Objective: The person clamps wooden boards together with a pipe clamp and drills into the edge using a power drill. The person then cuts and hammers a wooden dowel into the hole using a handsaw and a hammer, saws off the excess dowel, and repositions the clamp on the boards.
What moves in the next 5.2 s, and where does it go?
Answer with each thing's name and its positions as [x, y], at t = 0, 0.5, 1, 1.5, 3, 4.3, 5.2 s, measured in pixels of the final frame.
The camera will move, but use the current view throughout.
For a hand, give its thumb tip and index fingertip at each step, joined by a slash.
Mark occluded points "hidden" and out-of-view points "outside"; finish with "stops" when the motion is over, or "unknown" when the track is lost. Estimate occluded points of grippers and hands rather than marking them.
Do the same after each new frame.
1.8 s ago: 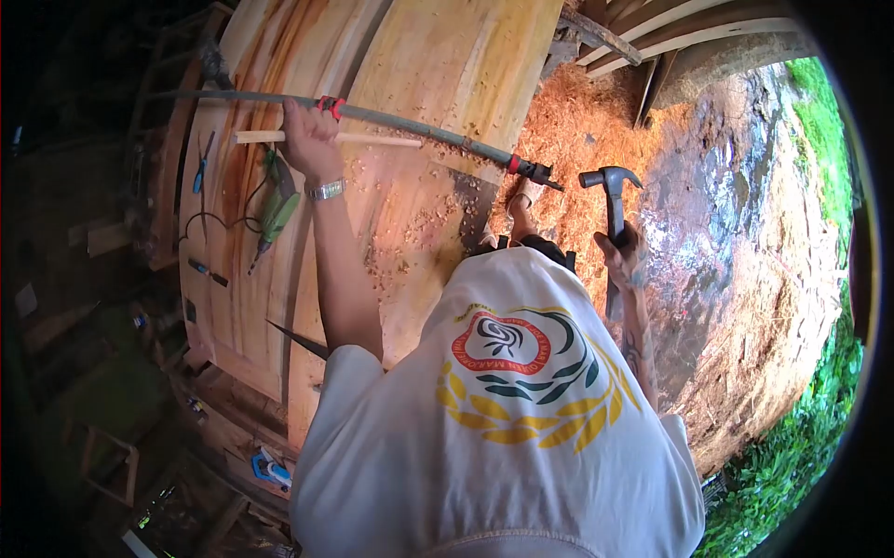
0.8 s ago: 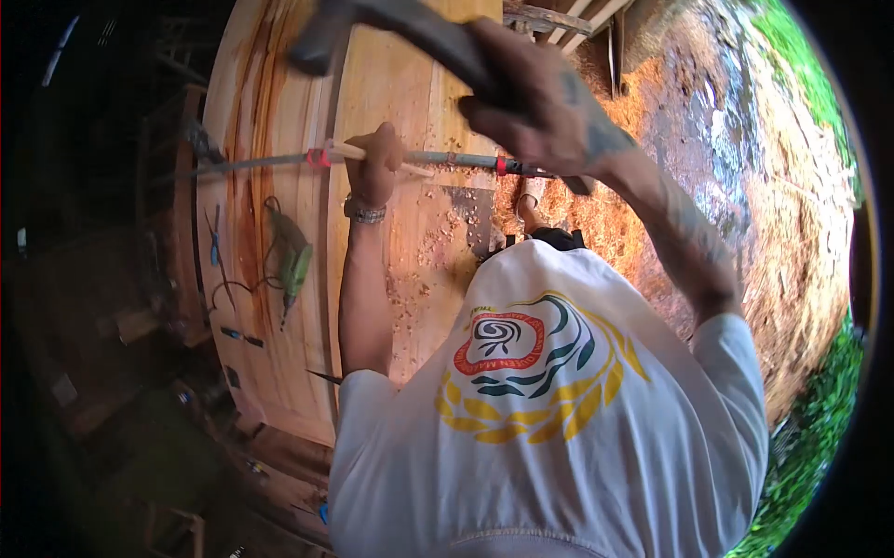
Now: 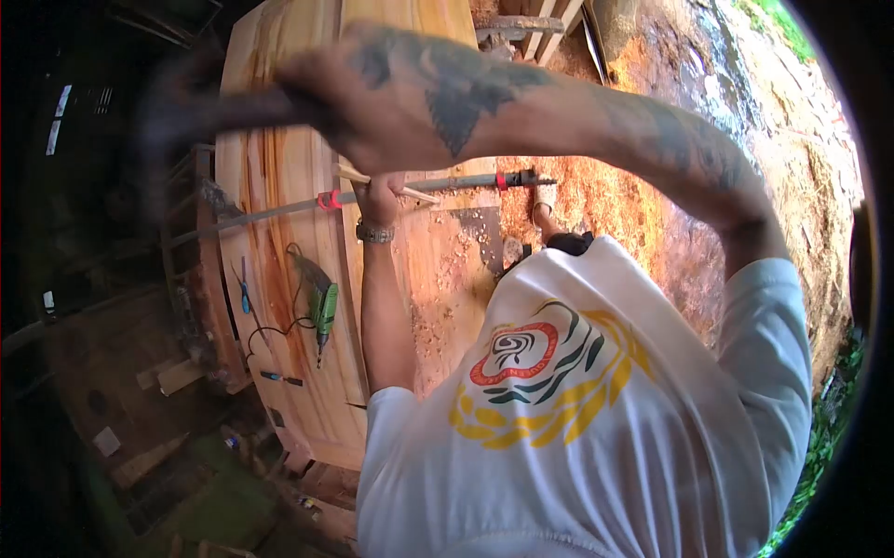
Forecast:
black claw hammer: [265, 109] [377, 26] [478, 24] [448, 83] [443, 130] [461, 133] [461, 133]
handsaw with wooden handle: [358, 406] [358, 406] [358, 406] [358, 406] [428, 420] [431, 376] [478, 270]
left hand: [385, 162]/[383, 185] [397, 150]/[397, 178] [404, 150]/[410, 163] [407, 151]/[413, 160] [427, 411]/[439, 426] [434, 327]/[433, 329] [502, 244]/[503, 245]
right hand: [327, 110]/[295, 88] [349, 89]/[337, 46] [431, 81]/[428, 65] [454, 124]/[455, 114] [440, 140]/[437, 135] [504, 213]/[501, 221] [578, 236]/[573, 251]

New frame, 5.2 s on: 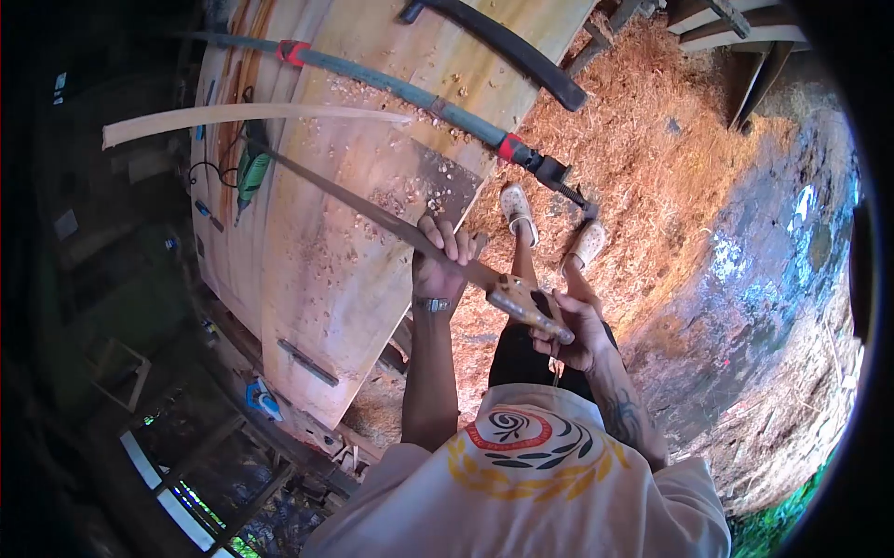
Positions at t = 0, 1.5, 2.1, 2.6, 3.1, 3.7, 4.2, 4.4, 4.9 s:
handsaw with wooden handle: [412, 237] [485, 208] [468, 177] [476, 181] [498, 213] [493, 193] [472, 176] [505, 209] [495, 205]
long wooden dowel: [251, 112] [297, 106] [310, 100] [304, 97] [298, 91] [304, 53] outside [375, 2] [345, 21]
left hand: [431, 250]/[436, 248] [271, 131]/[331, 108] [281, 118]/[335, 108] [279, 115]/[332, 107] [281, 107]/[335, 101] [293, 77]/[349, 78] [338, 22]/[384, 42] [356, 4]/[398, 32] outside/[371, 14]
right hand: [560, 295]/[539, 307] [594, 270]/[571, 281] [555, 222]/[544, 228] [566, 228]/[560, 247] [599, 278]/[592, 308] [578, 245]/[580, 273] [553, 224]/[550, 232] [607, 277]/[605, 306] [603, 289]/[599, 320]

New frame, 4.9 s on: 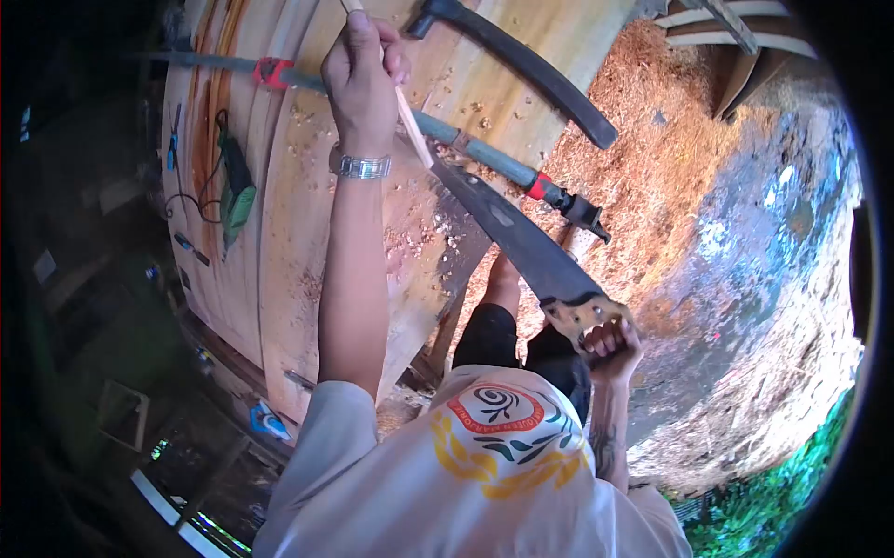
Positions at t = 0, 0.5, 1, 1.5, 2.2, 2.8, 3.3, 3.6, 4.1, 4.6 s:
black claw hammer: [517, 57] [517, 57] [517, 57] [494, 41] hidden hidden hidden [163, 233] [198, 226] [194, 250]
handsaw with wooden handle: [528, 251] [536, 169] outside outside stops
long wooden dowel: [380, 59] [72, 290] [197, 233] [218, 219] [248, 121] [251, 130] [267, 123] hidden hidden hidden
left hand: [348, 16]/[394, 39] [64, 290]/[65, 247] [212, 183]/[234, 211] [257, 166]/[271, 197] [308, 104]/[321, 139] [310, 112]/[325, 149] [325, 109]/[334, 145] [355, 99]/[355, 108] [348, 99]/[343, 93] [361, 112]/[367, 106]
right hand: [624, 317]/[619, 344] [701, 344]/[677, 364] outside [510, 79]/[532, 49] unknown

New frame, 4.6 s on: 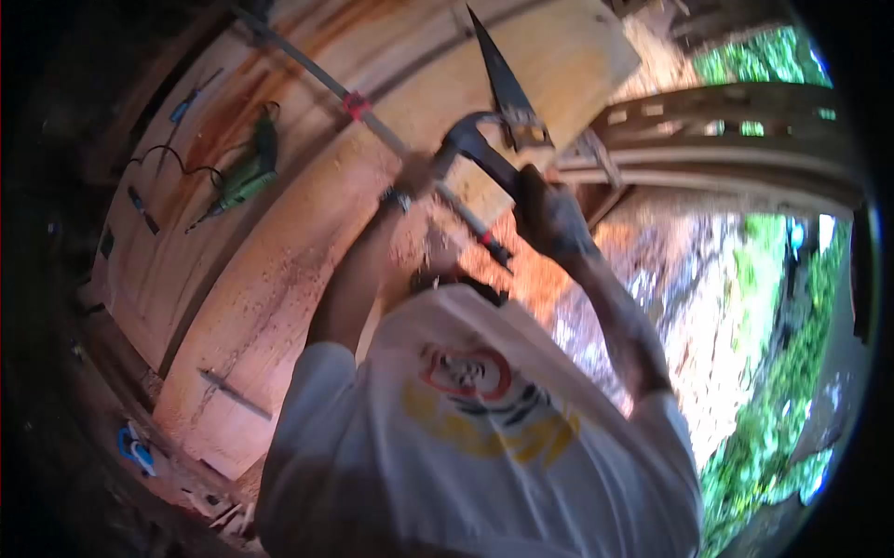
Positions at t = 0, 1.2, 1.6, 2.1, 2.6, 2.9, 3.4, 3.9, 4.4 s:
handsaw with wooden handle: [506, 86] [491, 98] [514, 83] [516, 82] [561, 182] [519, 313] [471, 264] [471, 253] [482, 264]
left hand: [444, 162]/[443, 161] [436, 264]/[440, 261] [438, 244]/[440, 242] [445, 253]/[446, 251] [480, 314]/[480, 315] [427, 296]/[428, 319] [442, 146]/[439, 155] [443, 136]/[431, 162] [450, 143]/[434, 167]
right hand: [522, 187]/[527, 178] [490, 156]/[493, 146] [548, 136]/[544, 141] [560, 123]/[544, 120] [605, 258]/[598, 277] [575, 364]/[568, 378] [509, 296]/[507, 311] [498, 280]/[498, 294] [519, 306]/[516, 312]

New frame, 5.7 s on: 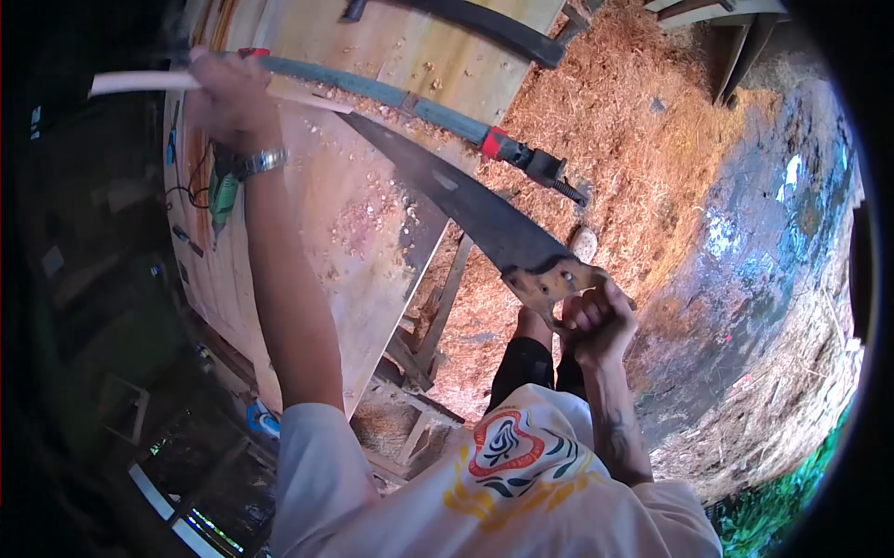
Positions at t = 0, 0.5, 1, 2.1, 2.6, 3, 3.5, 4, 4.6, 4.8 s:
handsaw with wooden handle: [482, 216] [448, 187] [424, 175] [474, 205] [415, 264] [316, 227] stops
long wooden dowel: [217, 84] [277, 50] [326, 63] [220, 64] [218, 161] [249, 227] stops
left hand: [202, 47]/[231, 86] outside/[268, 21] outside [213, 54]/[242, 69] [229, 186]/[211, 174] [291, 213]/[274, 199] [557, 264]/[563, 236] [588, 126]/[576, 122] [589, 150]/[578, 144] [592, 143]/[582, 138]
right hand: [613, 274]/[600, 286] [579, 236]/[576, 249] [531, 209]/[526, 211] [613, 264]/[609, 280] [541, 302]/[543, 317] [550, 276]/[538, 278] [576, 164]/[559, 174] [554, 136]/[542, 149] [588, 152]/[596, 143] [586, 167]/[596, 158]

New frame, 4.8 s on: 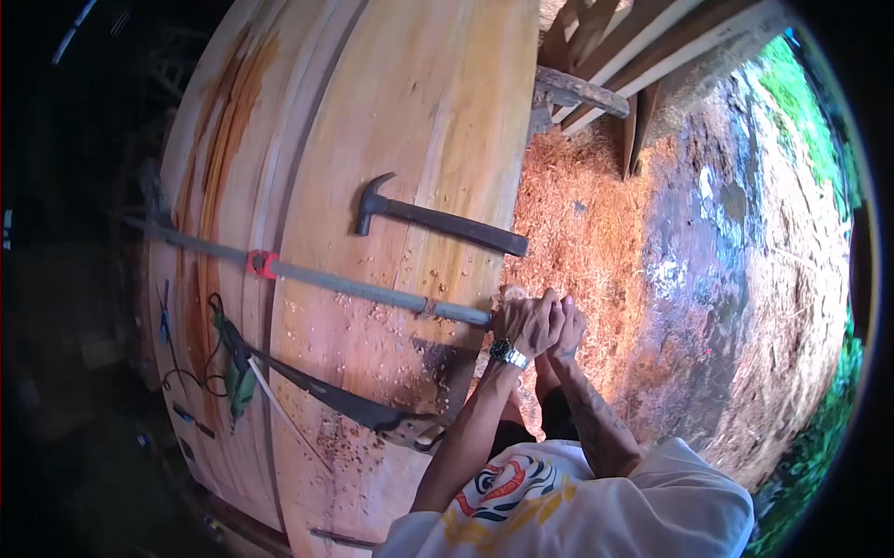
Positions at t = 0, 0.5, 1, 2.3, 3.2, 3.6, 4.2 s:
pipe clamp with red jaws: [342, 286] [342, 286] [342, 286] [359, 300] [343, 293] stops
left hand: [560, 303]/[552, 300] [561, 319]/[552, 317] [535, 343]/[536, 330] [541, 346]/[543, 337] [527, 348]/[523, 337] [533, 347]/[528, 331] [525, 356]/[525, 338]
right hand: [554, 312]/[558, 302] [572, 340]/[564, 327] [568, 327]/[550, 341] [520, 356]/[516, 342] [564, 332]/[570, 325] [550, 383]/[556, 377] [545, 343]/[543, 336]

